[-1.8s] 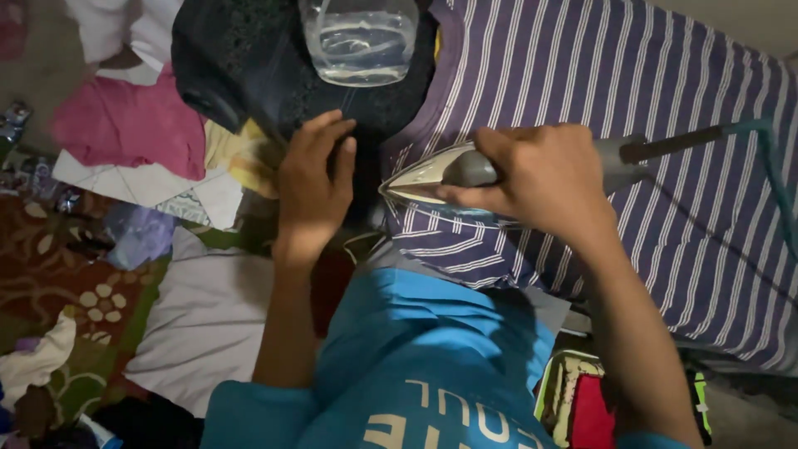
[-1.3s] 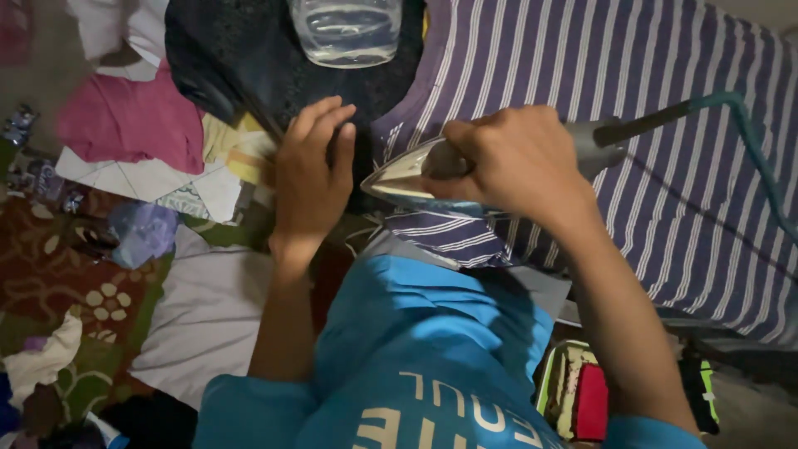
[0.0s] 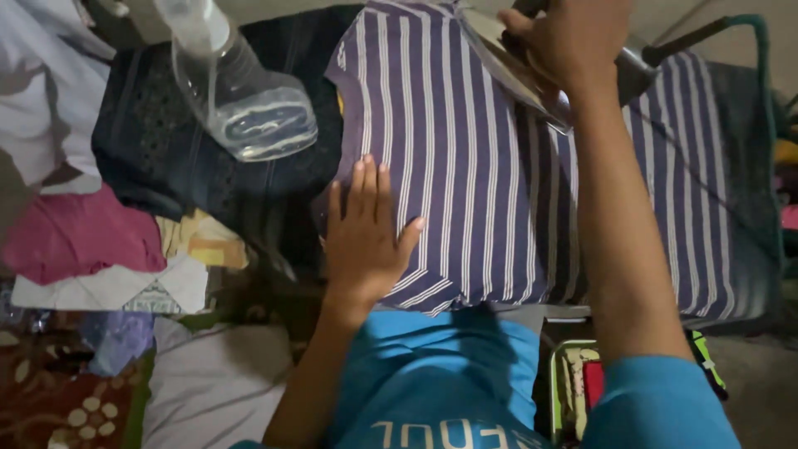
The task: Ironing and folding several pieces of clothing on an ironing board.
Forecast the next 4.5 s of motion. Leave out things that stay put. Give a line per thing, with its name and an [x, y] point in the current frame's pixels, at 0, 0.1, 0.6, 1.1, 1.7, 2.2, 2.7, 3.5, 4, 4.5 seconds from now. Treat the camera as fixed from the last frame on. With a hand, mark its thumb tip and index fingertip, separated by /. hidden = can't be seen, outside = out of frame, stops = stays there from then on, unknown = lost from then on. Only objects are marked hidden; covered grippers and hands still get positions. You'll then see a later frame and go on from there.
grey clothes iron: [555, 56] [563, 55] [600, 265] [721, 126] [676, 276] [679, 140] [698, 157] [726, 182] [690, 196] [666, 247]
left hand: [422, 218]/[380, 166] [421, 217]/[382, 165] [471, 218]/[449, 164] [484, 226]/[466, 169] [454, 197]/[422, 143] [451, 199]/[425, 143] [449, 192]/[420, 142] [626, 298]/[630, 286] [615, 312]/[608, 311] [499, 283]/[507, 266]
right hand: [498, 23]/[527, 16] [520, 6]/outside [549, 277]/[594, 253] [697, 78]/[758, 78] [635, 261]/[681, 252] [623, 121]/[680, 113] unknown

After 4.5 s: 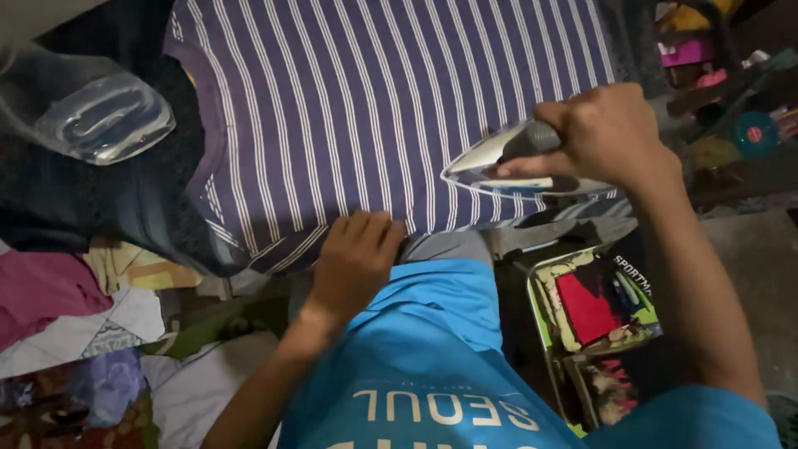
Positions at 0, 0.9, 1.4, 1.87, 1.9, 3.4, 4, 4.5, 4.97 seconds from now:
grey clothes iron: [555, 156] [523, 148] [455, 194] [625, 101] [640, 97] [704, 78] stops
purple striped T-shirt: [399, 112] [391, 127] [404, 112] [394, 117] [400, 115] [405, 124] [394, 125] stops
left hand: [398, 240]/[399, 221] [215, 216]/[208, 233] [198, 213]/[195, 227] [209, 228]/[201, 245] [210, 227]/[202, 244] [201, 198]/[194, 198] [187, 211]/[149, 199] [204, 251]/[193, 224] [233, 267]/[223, 255]
right hand: [507, 175]/[555, 137] [484, 143]/[526, 112] [399, 220]/[439, 174] [582, 60]/[643, 47] [600, 55]/[662, 44] [615, 196]/[639, 188] [604, 201]/[619, 191] [656, 195]/[671, 201] [663, 135]/[674, 135]

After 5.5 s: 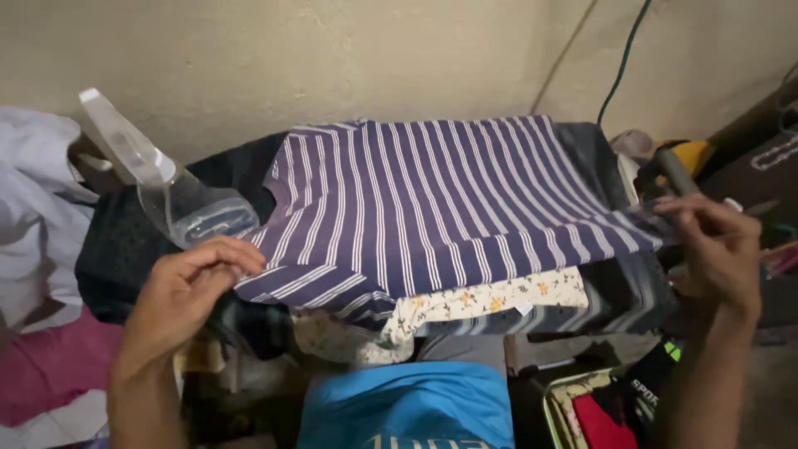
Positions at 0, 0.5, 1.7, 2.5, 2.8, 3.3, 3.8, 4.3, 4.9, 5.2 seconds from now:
purple striped T-shirt: [436, 210] [483, 38] [449, 155] [433, 204] [441, 188] [427, 170] [432, 174] stops
left hand: [240, 272]/[254, 271] outside [258, 223]/[268, 199] [305, 336]/[323, 325] [300, 225]/[307, 225] [298, 211]/[274, 194] [328, 214]/[318, 195] [386, 197]/[391, 183] [423, 229]/[440, 206] [420, 234]/[428, 197]
right hand: [675, 211]/[665, 215] [741, 64]/[763, 14] unknown

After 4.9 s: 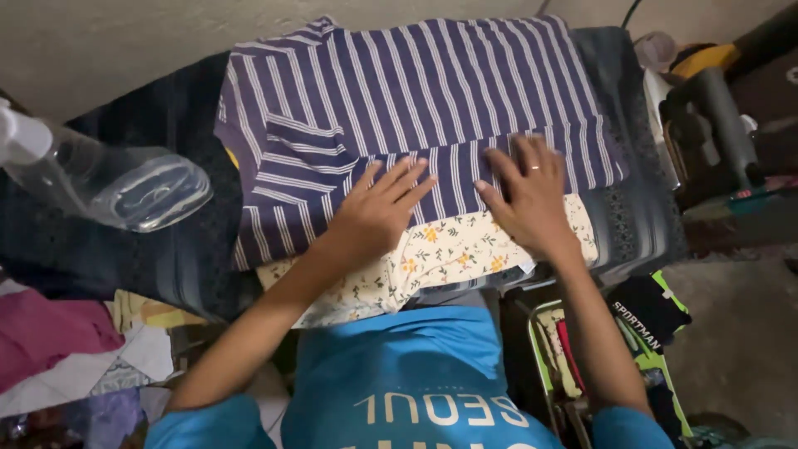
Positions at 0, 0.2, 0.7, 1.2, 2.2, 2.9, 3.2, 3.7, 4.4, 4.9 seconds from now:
grey clothes iron: [701, 137] [701, 137] [689, 129] [597, 152] [305, 237] [336, 233] [367, 217] [331, 172] [297, 193] [446, 212]
left hand: [406, 206]/[425, 177] [402, 213]/[409, 167] [269, 236]/[230, 203] [233, 260]/[219, 260] [228, 279]/[212, 281] [245, 255]/[227, 249] [304, 243]/[250, 208] [297, 240]/[233, 212] [271, 241]/[235, 227] [332, 214]/[302, 181]
right hand: [481, 182]/[490, 149] [531, 168]/[567, 124] [691, 85]/[685, 85] [606, 151]/[617, 137] [289, 240]/[342, 199] [311, 249]/[363, 206] [342, 205]/[402, 185] [301, 151]/[361, 137] [251, 187]/[316, 156] [411, 217]/[465, 183]

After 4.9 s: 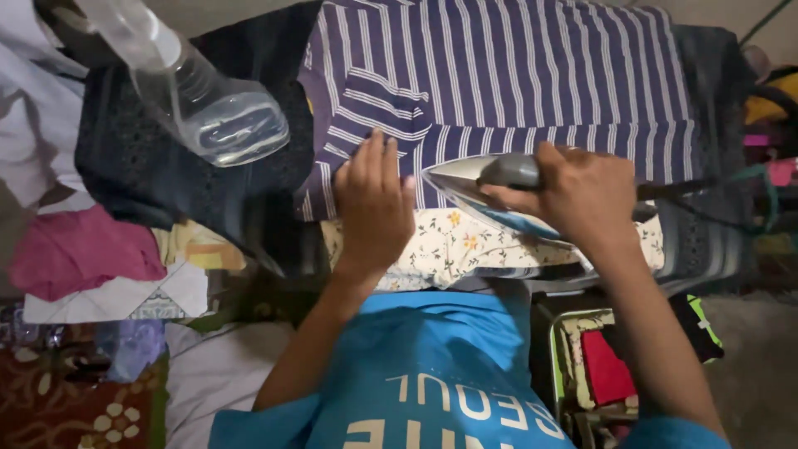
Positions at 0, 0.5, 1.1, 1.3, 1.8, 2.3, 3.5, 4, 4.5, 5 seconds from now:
grey clothes iron: [530, 200] [541, 139] [612, 186] [635, 180] [667, 125] [677, 191] [670, 182] [623, 131] [642, 77] [718, 113]
left hand: [407, 181]/[387, 142] [433, 189]/[405, 139] [478, 189]/[461, 139] [480, 193]/[468, 142] [480, 189]/[467, 138] [480, 188]/[467, 138] [480, 191]/[465, 137] [479, 195]/[465, 141] [481, 199]/[470, 146] [481, 201]/[470, 148]
right hand: [486, 199]/[545, 175] [497, 132]/[557, 115] [568, 186]/[632, 169] [599, 178]/[670, 171] [646, 114]/[706, 97] [640, 198]/[697, 174] [640, 180]/[684, 150] [581, 106]/[646, 105] [611, 24]/[675, 28] [705, 67]/[769, 80]

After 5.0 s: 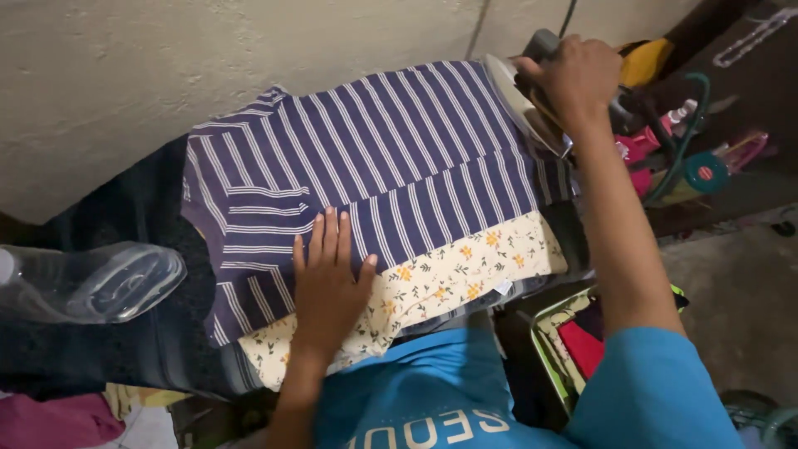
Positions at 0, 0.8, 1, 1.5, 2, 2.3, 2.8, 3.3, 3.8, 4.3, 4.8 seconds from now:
grey clothes iron: [549, 100] [647, 142] [641, 139] [635, 133] stops
purple striped T-shirt: [380, 181] [380, 181] [380, 181] [380, 181] [366, 191] [366, 191] [332, 200] [330, 265] [350, 259] [363, 245] [363, 238]
left hand: [372, 258]/[342, 216] [336, 241]/[299, 200] [291, 192]/[244, 160] [203, 141]/[167, 146] [189, 127]/[188, 141] [188, 129]/[188, 135] [151, 125]/[128, 98] [235, 305]/[196, 263] [237, 293]/[242, 283] [203, 224]/[193, 207] [194, 211]/[183, 214]
right hand: [521, 67]/[573, 61] [628, 103]/[682, 112] [617, 100]/[670, 111] [500, 53]/[510, 46] [457, 57]/[439, 52] [454, 57]/[445, 51] [517, 35]/[508, 19] [548, 168]/[538, 163] [549, 185]/[538, 174] [500, 97]/[522, 100] [512, 92]/[532, 98]

